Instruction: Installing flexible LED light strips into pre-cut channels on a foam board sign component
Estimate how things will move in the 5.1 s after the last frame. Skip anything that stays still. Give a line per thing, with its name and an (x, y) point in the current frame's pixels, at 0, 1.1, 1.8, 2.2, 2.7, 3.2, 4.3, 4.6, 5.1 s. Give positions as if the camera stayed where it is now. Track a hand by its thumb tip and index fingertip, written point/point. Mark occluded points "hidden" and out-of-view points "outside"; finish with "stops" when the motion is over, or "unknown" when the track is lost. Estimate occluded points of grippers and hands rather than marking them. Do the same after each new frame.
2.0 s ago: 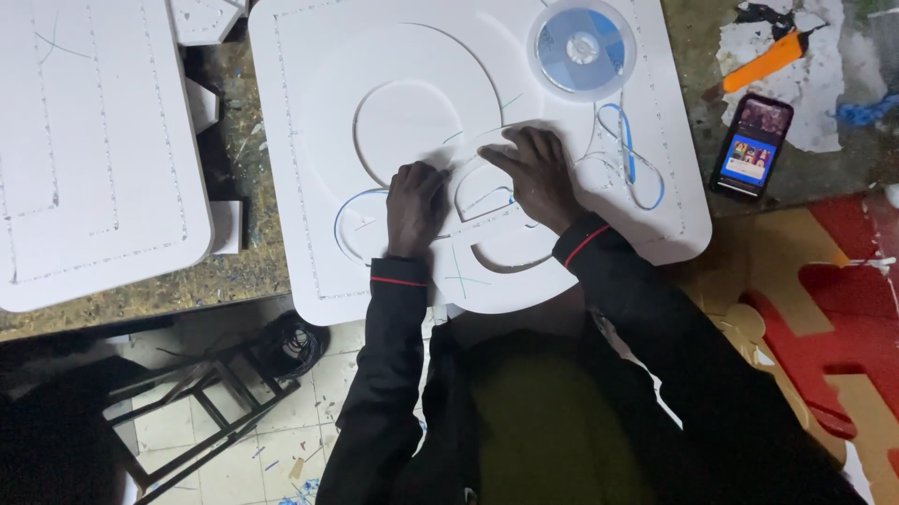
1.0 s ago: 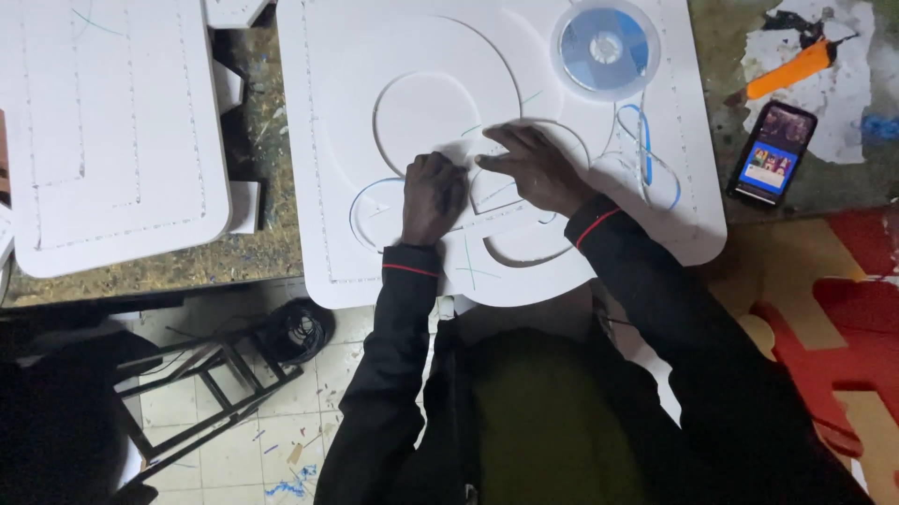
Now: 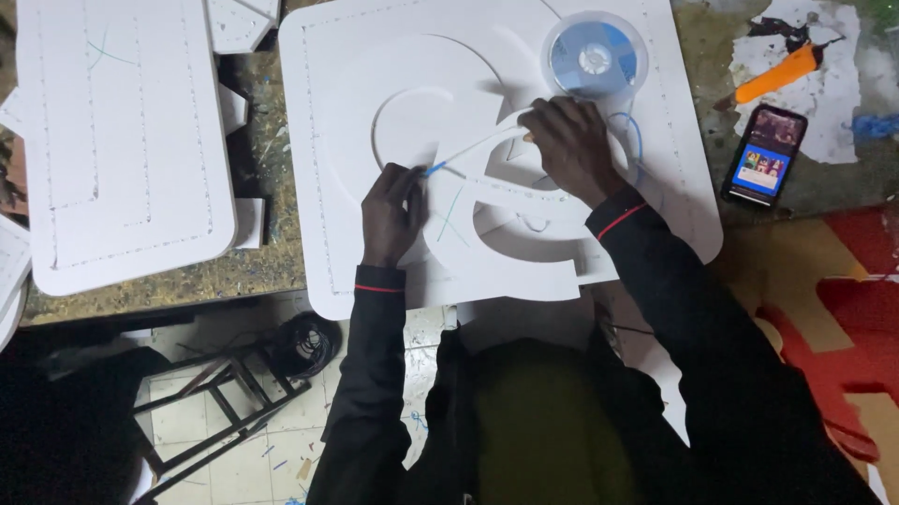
white foam letter a: (513, 199) (504, 225) (501, 227) (501, 228) (503, 227) (502, 228) (518, 222) stops
LED strip with blue backing: (464, 151) (465, 157) (458, 164) (454, 168) (458, 176) (455, 177) (489, 176) stops
left hand: (416, 185)/(425, 171) (437, 182)/(433, 171) (431, 186)/(438, 173) (437, 191)/(440, 179) (451, 198)/(454, 194) (452, 199)/(455, 196) (472, 190)/(481, 179) stops
right hand: (529, 134)/(524, 123) (507, 166)/(496, 159) (514, 175)/(486, 164) (512, 175)/(477, 165) (504, 175)/(471, 170) (497, 173)/(463, 176) (537, 192)/(514, 183) stops

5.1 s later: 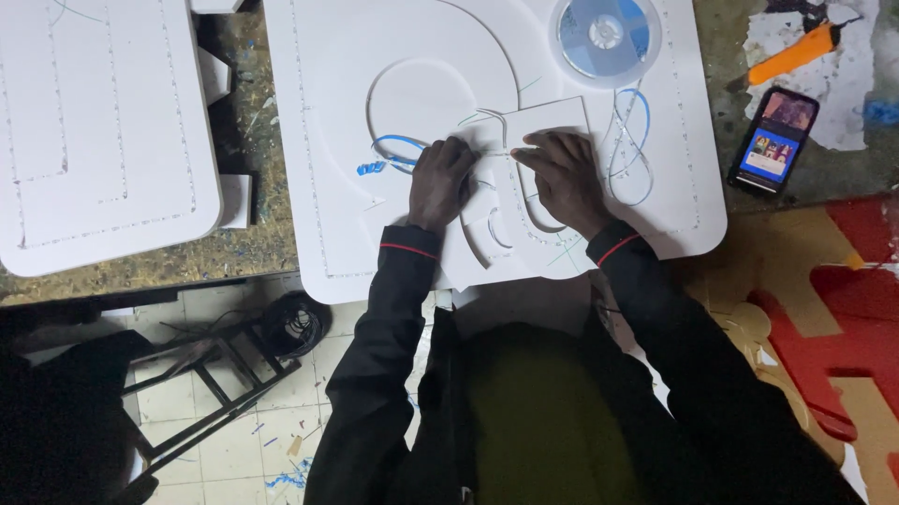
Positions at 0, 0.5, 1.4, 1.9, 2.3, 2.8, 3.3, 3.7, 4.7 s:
right hand: (539, 168)/(514, 158) (535, 165)/(511, 158) (549, 171)/(541, 127) (520, 192)/(501, 171) (524, 215)/(501, 191) (538, 248)/(515, 228) (545, 269)/(523, 245) (600, 250)/(588, 249) (586, 147)/(569, 116)

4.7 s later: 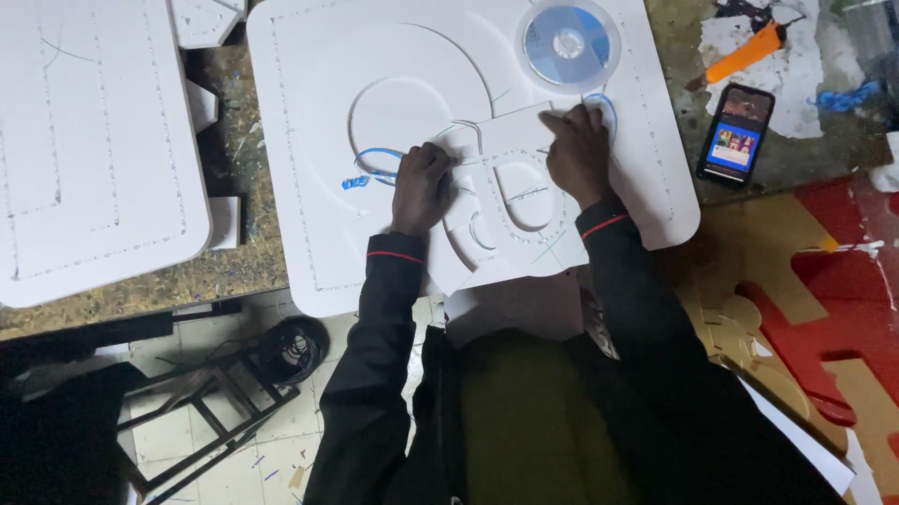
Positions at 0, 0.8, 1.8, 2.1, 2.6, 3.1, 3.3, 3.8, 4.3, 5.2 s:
white foam letter a: (499, 199) (494, 202) (496, 199) (501, 191) (538, 116) (468, 203) (480, 217) (486, 215) stops
LED strip with blue backing: (464, 161) (461, 165) (434, 165) (424, 149) (370, 177) (415, 155) (437, 159) (461, 137) (458, 153) (455, 159)
left hand: (448, 175)/(456, 166) (451, 177)/(458, 170) (423, 175)/(425, 172) (402, 160)/(409, 155) (241, 182)/(249, 175) (407, 180)/(397, 155) (417, 168)/(420, 161) (433, 156)/(440, 142) (429, 162)/(435, 160) (427, 163)/(431, 159)
right hand: (561, 147)/(543, 119) (493, 177)/(469, 177) (463, 176)/(455, 143) (486, 156)/(485, 122) (551, 55)/(557, 25) (456, 166)/(454, 139) (478, 176)/(477, 152) (508, 181)/(496, 168) (512, 183)/(493, 166) (508, 187)/(477, 161)

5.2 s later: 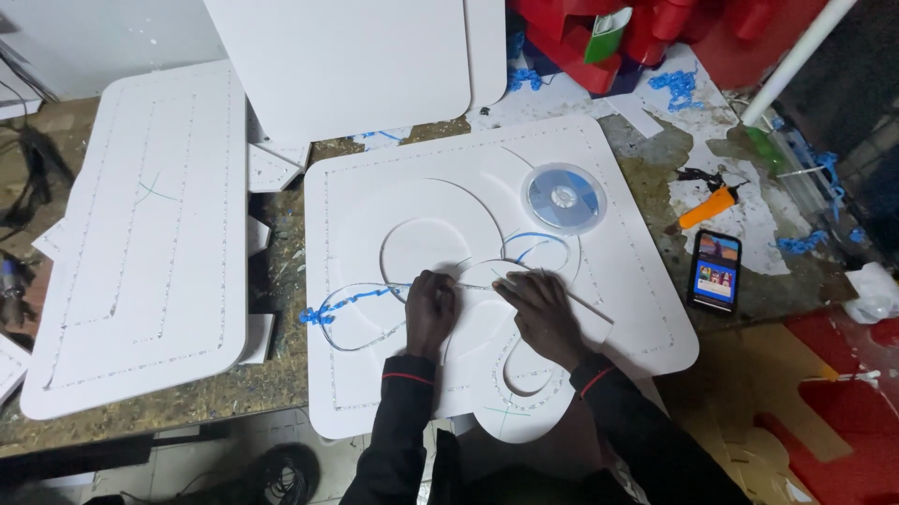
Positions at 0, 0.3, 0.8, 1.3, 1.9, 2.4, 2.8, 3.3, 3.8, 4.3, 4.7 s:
left hand: (449, 289)/(452, 286) (447, 282)/(453, 283) (447, 276)/(450, 277) (444, 284)/(449, 284) (454, 294)/(451, 296) (457, 301)/(454, 303) (457, 299)/(454, 300) (468, 308)/(466, 290) (469, 298)/(455, 298) (469, 299)/(455, 302) (467, 304)/(455, 307)
right hand: (520, 311)/(493, 289) (519, 311)/(495, 290) (520, 310)/(499, 291) (519, 310)/(497, 292) (511, 304)/(489, 288) (512, 307)/(482, 292) (480, 309)/(461, 284) (480, 313)/(476, 284) (498, 310)/(507, 293) (500, 311)/(502, 300) (515, 317)/(501, 300)

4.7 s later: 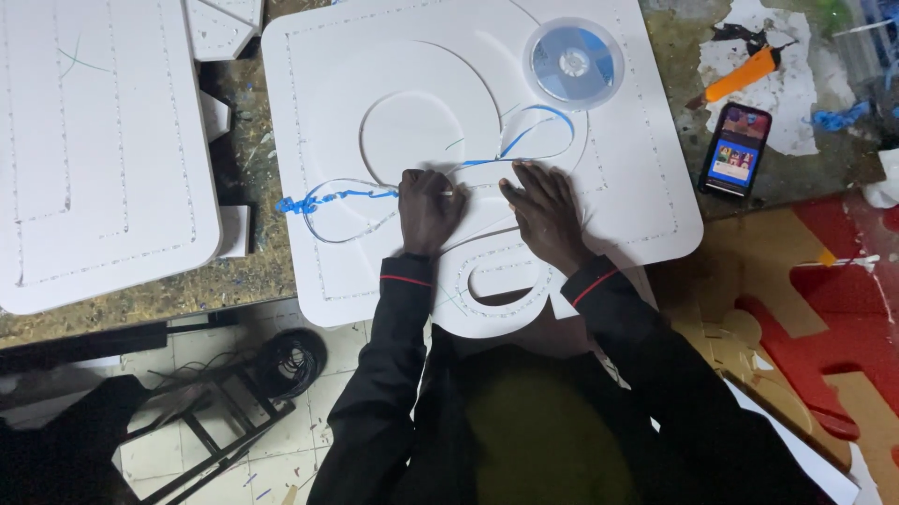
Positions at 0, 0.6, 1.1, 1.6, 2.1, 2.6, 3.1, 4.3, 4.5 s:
white foam letter a: (492, 241) (490, 242) (489, 243) (501, 234) (501, 233) (502, 233) (505, 236) (523, 222) (539, 210)
LED strip with blue backing: (480, 185) (468, 188) (465, 188) (479, 180) (475, 184) (467, 192) (459, 193) (443, 172) (440, 184)
left hand: (461, 191)/(449, 194) (460, 192)/(448, 195) (445, 194)/(442, 189) (458, 184)/(445, 188) (461, 185)/(450, 192) (455, 193)/(446, 200) (455, 190)/(444, 197) (460, 206)/(449, 211) (465, 215)/(454, 218)
right hand: (513, 204)/(499, 185) (506, 208)/(480, 190) (490, 195)/(484, 183) (516, 187)/(510, 174) (520, 189)/(497, 180) (514, 197)/(485, 182) (493, 199)/(467, 192) (492, 188)/(479, 163) (491, 182)/(474, 172)

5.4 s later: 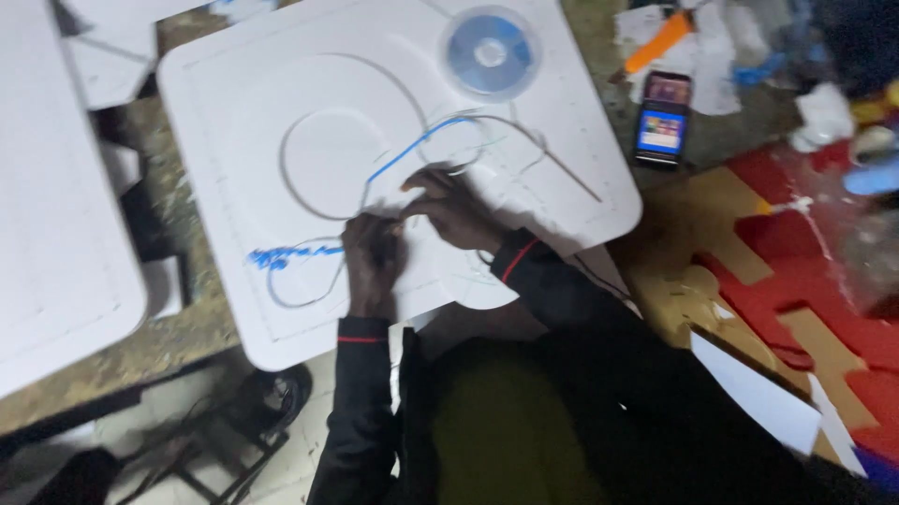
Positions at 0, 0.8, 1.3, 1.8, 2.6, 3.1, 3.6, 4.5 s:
LED strip with blue backing: (365, 199) (371, 195) (372, 190) (369, 186) (369, 182) (374, 182) (366, 205) (379, 199)
left hand: (401, 235)/(403, 223) (394, 232)/(396, 229) (402, 218)/(396, 218) (401, 221)/(397, 216) (403, 220)/(403, 210) (391, 212)/(389, 203) (251, 185)/(251, 176) (386, 204)/(383, 210)

